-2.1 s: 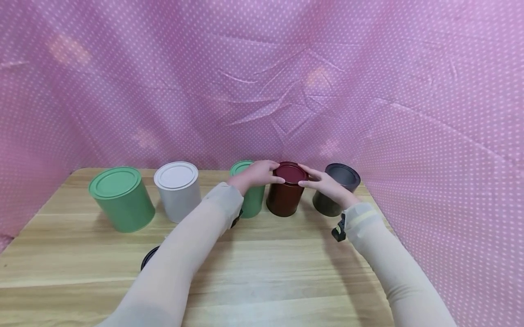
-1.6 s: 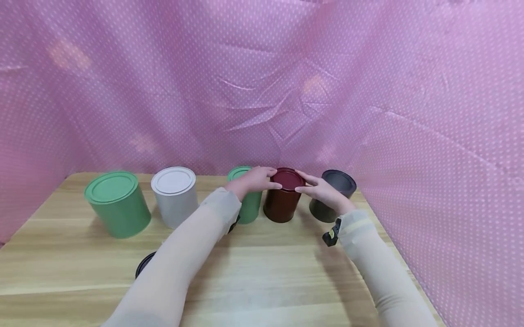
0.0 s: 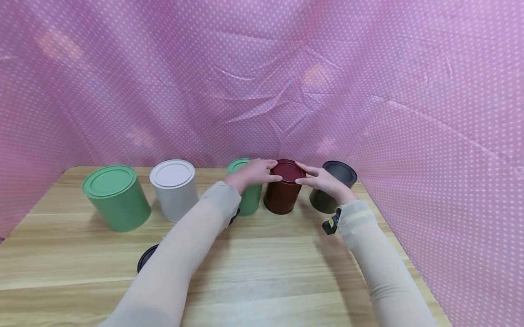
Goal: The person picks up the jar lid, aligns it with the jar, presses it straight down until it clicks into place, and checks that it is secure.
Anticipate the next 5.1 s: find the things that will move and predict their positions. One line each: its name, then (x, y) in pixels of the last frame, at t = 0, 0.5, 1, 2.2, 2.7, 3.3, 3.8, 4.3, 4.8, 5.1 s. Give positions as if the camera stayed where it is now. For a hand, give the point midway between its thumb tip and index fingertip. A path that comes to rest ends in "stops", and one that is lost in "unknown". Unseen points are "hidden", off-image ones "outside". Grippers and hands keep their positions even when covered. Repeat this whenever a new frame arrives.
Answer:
left hand: (276, 170) (276, 170) (276, 170) (276, 170) (280, 174) (270, 165) (242, 168) (212, 189) (188, 216) (177, 229)
right hand: (292, 170) (292, 171) (292, 172) (291, 171) (294, 173) (296, 165) (283, 168) (252, 181) (212, 209) (197, 223)

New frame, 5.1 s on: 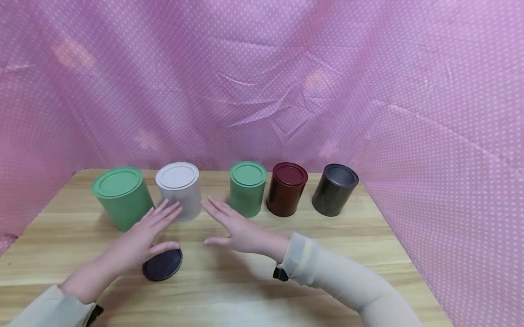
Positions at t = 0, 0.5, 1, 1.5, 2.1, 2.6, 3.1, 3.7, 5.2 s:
black round lid: (162, 263) (162, 263) (162, 263) (162, 263) (176, 256) (179, 258) (181, 263) (182, 259) (195, 243)
left hand: (179, 226) (172, 241) (165, 247) (158, 253) (159, 262) (160, 264) (161, 263) (162, 262) (172, 239)
right hand: (199, 220) (184, 233) (174, 246) (170, 255) (174, 257) (174, 260) (172, 259) (175, 256) (184, 237)

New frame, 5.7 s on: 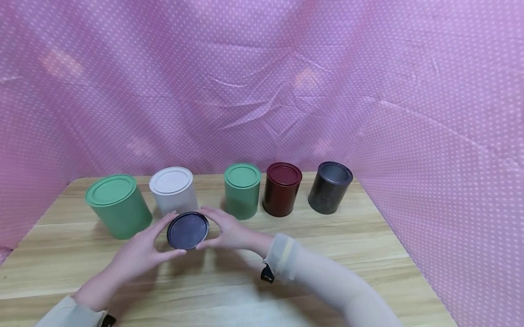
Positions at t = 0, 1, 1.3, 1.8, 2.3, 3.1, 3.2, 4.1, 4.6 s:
black round lid: (187, 231) (238, 214) (253, 212) (286, 204) (310, 196) (332, 177) (334, 176) (337, 166) (338, 169)
left hand: (179, 231) (227, 214) (242, 213) (274, 205) (299, 195) (320, 176) (320, 174) (326, 164) (327, 168)
right hand: (193, 229) (242, 213) (258, 211) (289, 206) (313, 198) (336, 179) (336, 178) (341, 166) (342, 168)

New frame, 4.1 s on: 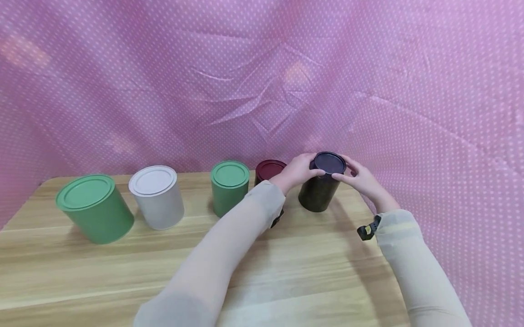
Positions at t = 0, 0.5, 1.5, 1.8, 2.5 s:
left hand: (317, 162) (318, 166) (313, 172) stops

